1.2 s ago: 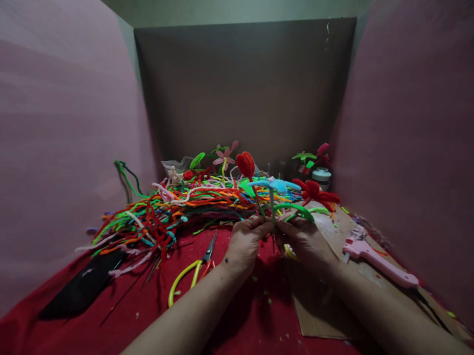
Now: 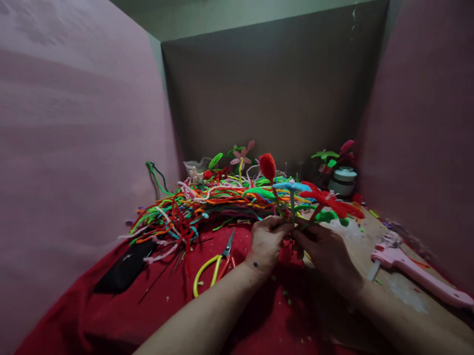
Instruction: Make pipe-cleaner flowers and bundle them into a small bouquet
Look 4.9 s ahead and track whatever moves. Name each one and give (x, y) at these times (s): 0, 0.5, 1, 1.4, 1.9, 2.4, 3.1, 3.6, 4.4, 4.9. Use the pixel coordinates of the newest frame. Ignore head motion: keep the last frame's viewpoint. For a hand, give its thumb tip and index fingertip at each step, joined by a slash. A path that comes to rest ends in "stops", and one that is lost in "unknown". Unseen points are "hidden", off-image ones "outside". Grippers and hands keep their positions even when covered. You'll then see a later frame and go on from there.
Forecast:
bunch of red and blue pipe-cleaner flowers: (289, 195) (290, 194) (294, 194) (301, 196) (296, 196) (299, 196) (294, 196) (299, 198) (303, 196) (301, 200)
left hand: (294, 225)/(292, 232) (292, 227)/(296, 227) (292, 229)/(297, 228) (276, 215)/(272, 223) (282, 222)/(282, 228) (273, 214)/(271, 221) (291, 230)/(292, 234) (294, 235)/(299, 236) (293, 234)/(297, 234) (295, 233)/(301, 232)
right hand: (291, 228)/(289, 232) (292, 226)/(286, 228) (290, 228)/(292, 235) (292, 225)/(296, 220) (291, 226)/(294, 220) (291, 227)/(295, 220) (292, 226)/(289, 231) (295, 229)/(288, 231) (294, 225)/(284, 228) (292, 229)/(286, 235)

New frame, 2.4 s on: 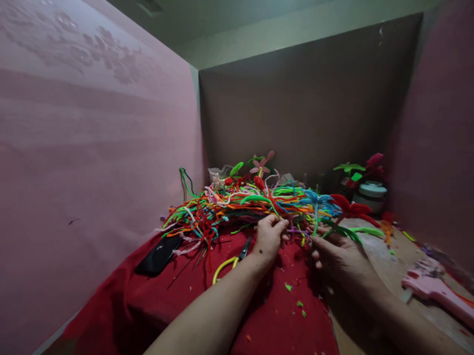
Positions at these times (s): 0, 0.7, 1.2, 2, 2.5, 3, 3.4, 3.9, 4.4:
bunch of red and blue pipe-cleaner flowers: (318, 207) (313, 206) (319, 209) (323, 207) (321, 211) (332, 213) (343, 208) (321, 212) (318, 213)
left hand: (291, 222)/(289, 229) (310, 240)/(310, 244) (313, 245)/(318, 247) (311, 245)/(316, 245) (313, 243)/(320, 243) (318, 250)/(323, 246) (298, 225)/(292, 220) (314, 237)/(306, 232) (321, 243)/(317, 240)
right hand: (309, 236)/(315, 231) (311, 236)/(308, 241) (313, 239)/(306, 240) (312, 234)/(302, 237) (310, 238)/(304, 244) (312, 239)/(303, 238) (318, 234)/(315, 237) (306, 245)/(308, 249) (306, 249)/(317, 271)

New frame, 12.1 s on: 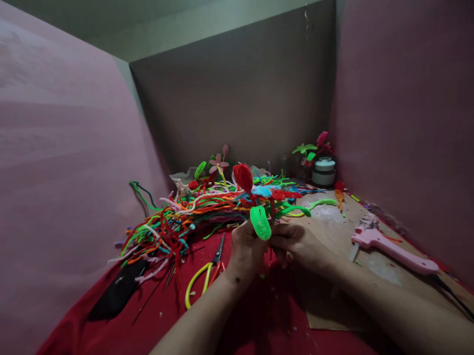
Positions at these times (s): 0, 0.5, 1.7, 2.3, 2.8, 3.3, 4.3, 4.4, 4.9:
bunch of red and blue pipe-cleaner flowers: (259, 204) (265, 204) (264, 203) (266, 204) (268, 197) stops
left hand: (273, 226)/(268, 238) (269, 230)/(271, 241) (272, 228)/(268, 232) (270, 223)/(269, 228) (271, 221)/(268, 226) (268, 220)/(263, 224) (273, 221)/(264, 238) stops
right hand: (267, 241)/(267, 249) (270, 239)/(278, 251) (271, 240)/(273, 246) (274, 246)/(272, 254) (271, 243)/(263, 247) (268, 239)/(259, 242) (268, 241)/(264, 248) stops

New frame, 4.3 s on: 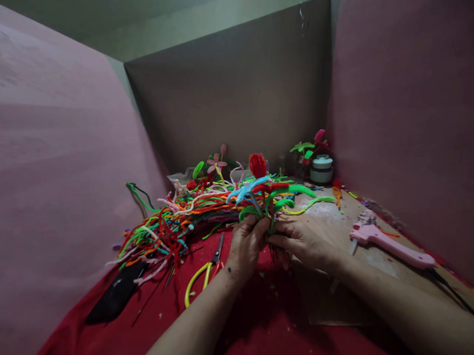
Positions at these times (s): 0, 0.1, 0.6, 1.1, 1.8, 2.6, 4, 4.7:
bunch of red and blue pipe-cleaner flowers: (264, 194) (264, 195) (264, 196) (260, 197) (262, 195) (242, 189) (249, 194) (252, 193)
yellowish roll of clear tape: hidden hidden hidden hidden hidden (299, 242) (289, 228) (289, 231)
left hand: (270, 219)/(262, 237) (271, 220)/(263, 237) (269, 222)/(265, 237) (274, 227)/(269, 235) (278, 229)/(264, 236) (261, 217)/(265, 222) (271, 222)/(276, 217) (274, 222)/(278, 218)
right hand: (266, 239)/(262, 247) (266, 242)/(266, 249) (265, 237)/(264, 246) (265, 234)/(269, 245) (267, 230)/(274, 243) (299, 244)/(293, 237) (292, 234)/(289, 206) (292, 236)/(286, 209)

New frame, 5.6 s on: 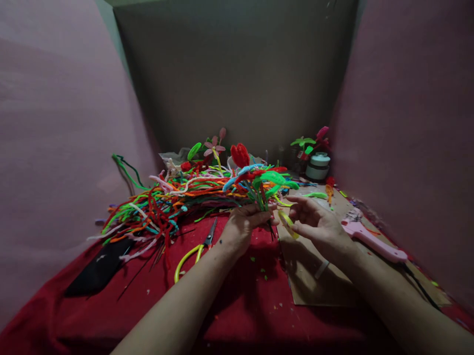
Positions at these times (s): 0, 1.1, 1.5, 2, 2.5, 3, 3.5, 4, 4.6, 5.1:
bunch of red and blue pipe-cleaner flowers: (255, 181) (255, 188) (260, 188) (262, 189) (254, 184) (262, 186) (269, 189) (259, 188) (252, 183) (253, 183)
yellowish roll of clear tape: (289, 225) (288, 224) (285, 232) (284, 233) (281, 225) (285, 233) (289, 242) (285, 233) (284, 227) (284, 231)
left hand: (272, 212)/(276, 207) (268, 216)/(264, 214) (278, 221)/(278, 218) (281, 221)/(277, 221) (273, 214)/(272, 212) (278, 220)/(282, 217) (283, 225)/(283, 223) (279, 219)/(278, 220) (272, 215)/(274, 213) (274, 217)/(277, 216)
right hand: (291, 224)/(287, 200) (300, 223)/(293, 200) (285, 224)/(280, 214) (290, 212)/(290, 218) (307, 206)/(298, 204) (292, 219)/(286, 213) (289, 226)/(290, 229) (296, 219)/(294, 222) (309, 235)/(300, 224) (286, 220)/(280, 212)

